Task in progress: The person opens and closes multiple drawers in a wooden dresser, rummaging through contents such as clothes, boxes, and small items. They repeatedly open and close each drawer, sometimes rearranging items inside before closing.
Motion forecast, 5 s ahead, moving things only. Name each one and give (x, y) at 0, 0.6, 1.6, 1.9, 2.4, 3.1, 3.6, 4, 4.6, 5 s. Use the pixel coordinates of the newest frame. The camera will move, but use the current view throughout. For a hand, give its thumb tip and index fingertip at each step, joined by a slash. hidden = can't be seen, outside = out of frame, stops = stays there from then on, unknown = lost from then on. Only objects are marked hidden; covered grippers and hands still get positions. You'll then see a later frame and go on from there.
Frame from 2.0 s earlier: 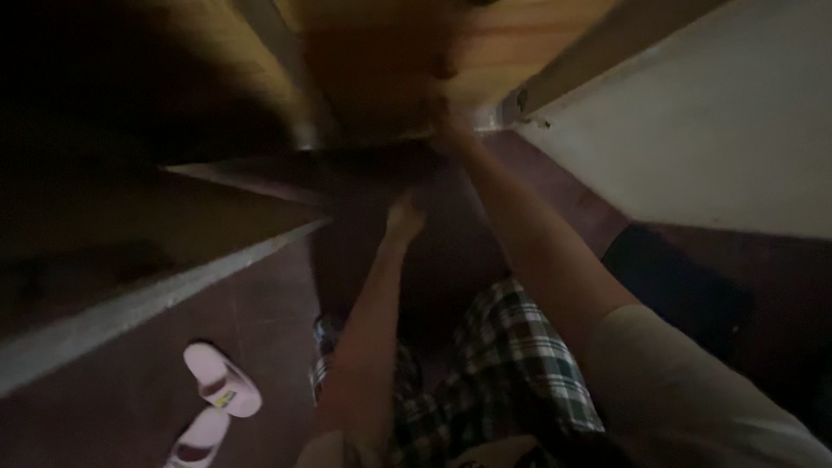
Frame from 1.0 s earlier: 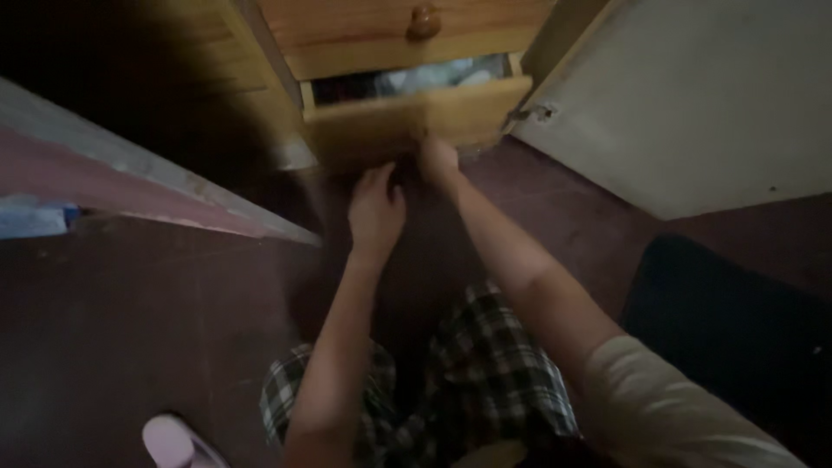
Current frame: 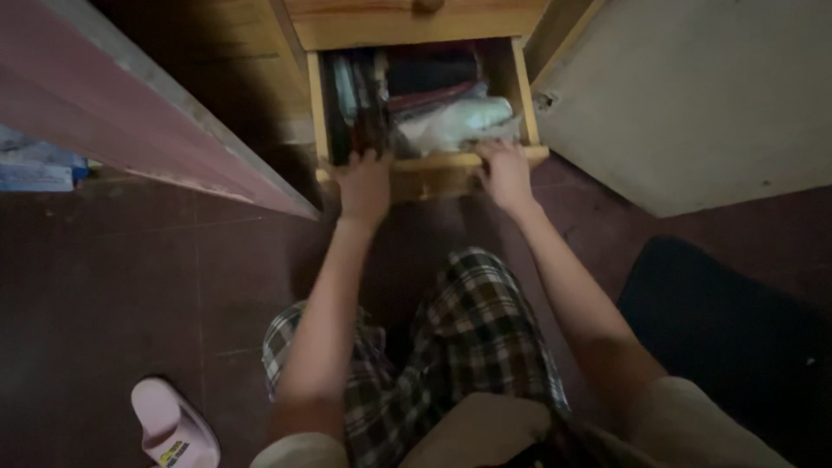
wooden drawer with round knob: (432, 169) (430, 207) (425, 211) (413, 210) stops
white plastic-wrapped packet: (455, 125) (455, 125) (455, 125) (455, 125) (455, 125) (455, 125) (455, 125) (455, 125) (455, 125) (423, 175)
left hand: (373, 178)/(389, 158) (383, 223)/(394, 208) (386, 229)/(385, 210) (397, 243)/(376, 215) (434, 205)/(414, 164) (425, 159)/(396, 129) (422, 164)/(395, 134) (422, 161)/(394, 130) (426, 168)/(401, 132) (379, 189)/(375, 154)
right hand: (473, 172)/(475, 154) (483, 216)/(477, 196) (466, 219)/(470, 194) (485, 224)/(527, 209) (443, 197)/(443, 150) (432, 157)/(442, 121) (427, 163)/(439, 123) (426, 160)/(445, 119) (438, 166)/(439, 132) (466, 179)/(460, 145)

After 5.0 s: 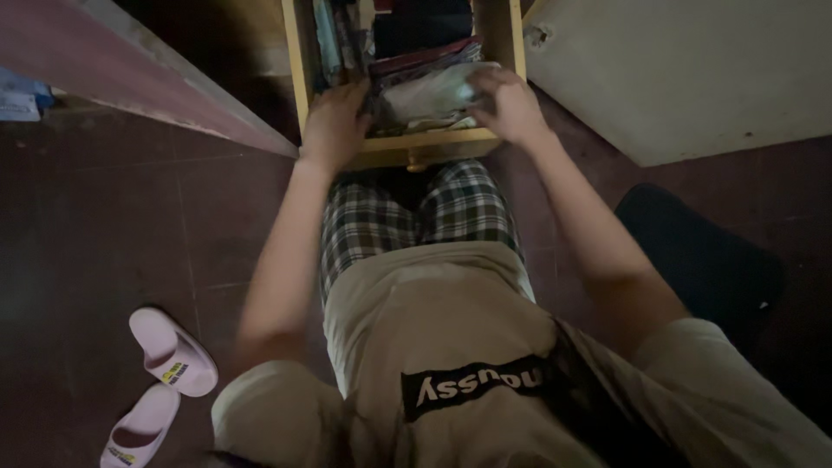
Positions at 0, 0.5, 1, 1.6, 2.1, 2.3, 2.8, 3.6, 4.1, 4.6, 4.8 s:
black wallet with white emblem: hidden hidden hidden (433, 40) (437, 77) (404, 61) (396, 54) (413, 56) (423, 57) (416, 42) (418, 33)
dark glasses case: (426, 23) (426, 23) (426, 23) outside outside stops
white plastic-wrapped packet: (439, 95) (436, 89) (482, 88) stops
left hand: (370, 121)/(367, 78) (408, 47)/(413, 4) (425, 96)/(440, 85) (375, 20)/(379, 3) (359, 53)/(386, 39) (368, 65)/(349, 25) (387, 66)/(372, 34) (341, 64)/(338, 42) (377, 67)/(359, 35) (421, 56)/(409, 29) (432, 60)/(417, 35)
right hand: (470, 115)/(468, 73) (443, 108)/(460, 108) (457, 67)/(453, 49) (448, 82)/(452, 78) (485, 40)/(460, 43) (418, 89)/(429, 21) (409, 105)/(416, 41) (491, 68)/(469, 47) (503, 73)/(479, 56) (432, 64)/(455, 12) (431, 73)/(449, 12)

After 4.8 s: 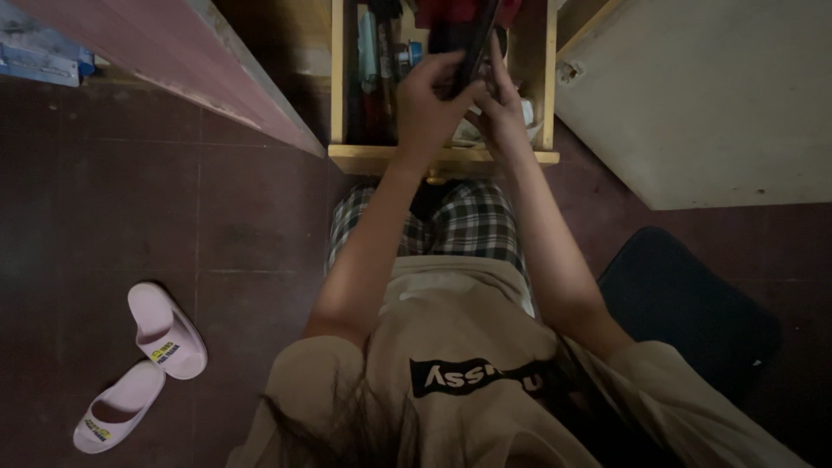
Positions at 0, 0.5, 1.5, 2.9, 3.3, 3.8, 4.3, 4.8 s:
wooden drawer with round knob: (442, 160) (442, 160) (442, 160) (442, 160) (442, 160) (442, 160) (441, 165) (447, 113)
dark glasses case: (455, 40) (455, 40) outside (468, 3) stops
left hand: (479, 82)/(468, 55) (464, 89)/(452, 79) (446, 28)/outside (400, 82)/(386, 55) (400, 97)/(381, 83) (447, 151)/(416, 104) (419, 174)/(413, 140) (420, 118)/(415, 75)
right hand: (471, 93)/(498, 37) (466, 118)/(496, 69) (444, 102)/(457, 107) (455, 105)/(470, 101) (465, 107)/(478, 85) (450, 149)/(485, 98) (458, 179)/(477, 114) (457, 121)/(493, 57)

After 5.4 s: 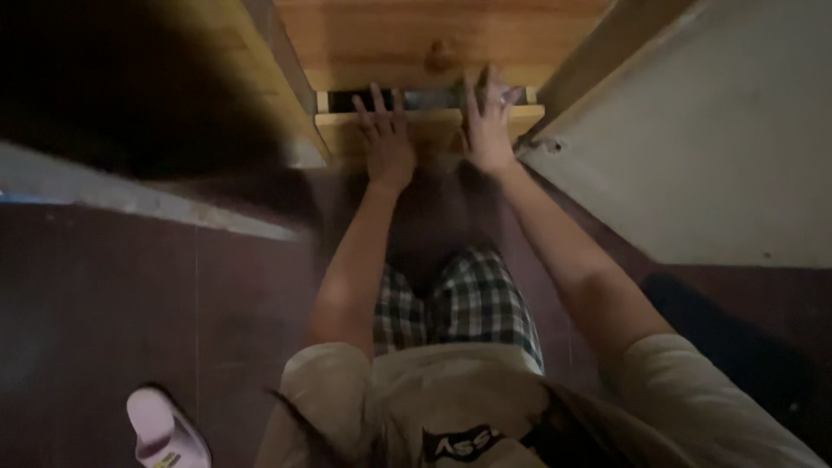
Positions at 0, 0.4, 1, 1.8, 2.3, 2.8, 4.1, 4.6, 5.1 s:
wooden drawer with round knob: (432, 133) (430, 116) (520, 116) stops
wooden drawer with round knob: hidden hidden hidden (380, 49) (380, 49) (380, 49) (360, 104) (354, 103) (371, 143)
pink and white cabinet door: (130, 198) (130, 198) (130, 198) (163, 127) (92, 183) (72, 218) (79, 207) stops
left hand: (402, 131)/(391, 89) (405, 102)/(386, 70) (435, 138)/(418, 105) (297, 148)/(256, 128) (225, 195)/(156, 195) (247, 213)/(183, 194) (305, 208)/(271, 157) (329, 198)/(333, 152) (304, 145)/(307, 116)
right hand: (462, 130)/(470, 75) (462, 99)/(522, 51) (456, 137)/(470, 101) (437, 124)/(470, 85) (404, 146)/(437, 113) (421, 127)/(441, 122) (356, 150)/(355, 113) (354, 148)/(354, 122) (388, 147)/(399, 120)

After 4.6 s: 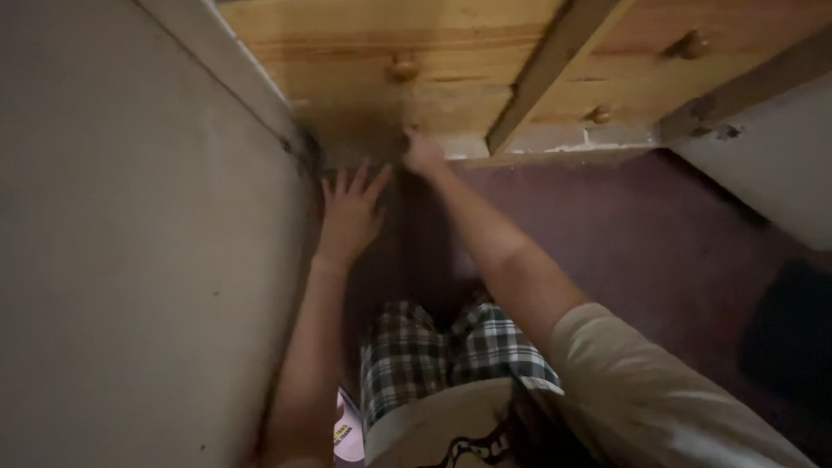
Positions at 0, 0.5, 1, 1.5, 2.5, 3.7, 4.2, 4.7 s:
wooden drawer with round knob: (400, 117) (420, 172) (419, 184) (429, 225) (408, 266) stops
beige oblong case with blue label: hidden (431, 130) (431, 130) (431, 130) (431, 130) (420, 188) (416, 186) (442, 120)
left hand: (382, 210)/(383, 165) (357, 157)/(358, 128) (361, 168)/(363, 150) (367, 206)/(373, 191) (384, 215)/(387, 200) (402, 206)/(415, 189) (418, 196)/(394, 176) (456, 124)/(427, 108)
right hand: (405, 153)/(404, 127) (439, 153)/(449, 125) (443, 167)/(451, 150) (450, 209)/(455, 194) (441, 251)/(445, 221) (449, 182)/(449, 162) (441, 203)/(447, 180) (462, 199)/(479, 186)

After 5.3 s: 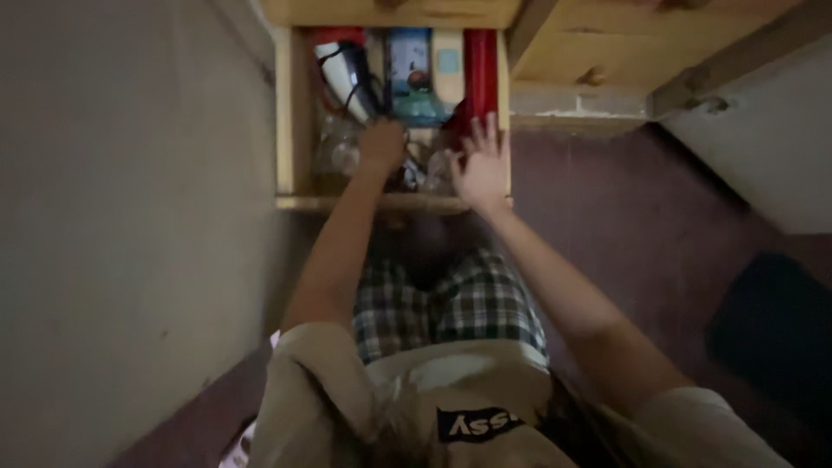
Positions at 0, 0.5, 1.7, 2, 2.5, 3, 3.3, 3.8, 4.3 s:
clear plastic bag with red print: (341, 153) (358, 138) (342, 128) (342, 129) (334, 131) (324, 127) (320, 129) (333, 127) (330, 126)
left hand: (400, 135)/(398, 127) (418, 138)/(419, 132) (343, 78)/(336, 77) (368, 112)/(337, 112) (377, 125)/(321, 111) (371, 150)/(341, 125) (384, 159)/(361, 136) (387, 143)/(360, 130) (376, 133)/(351, 125)
right hand: (448, 154)/(464, 138) (463, 141)/(470, 123) (457, 143)/(458, 126) (460, 141)/(460, 124) (457, 143)/(460, 124) (450, 136)/(457, 120) (447, 137)/(454, 119) (459, 133)/(462, 115) (463, 133)/(464, 115)

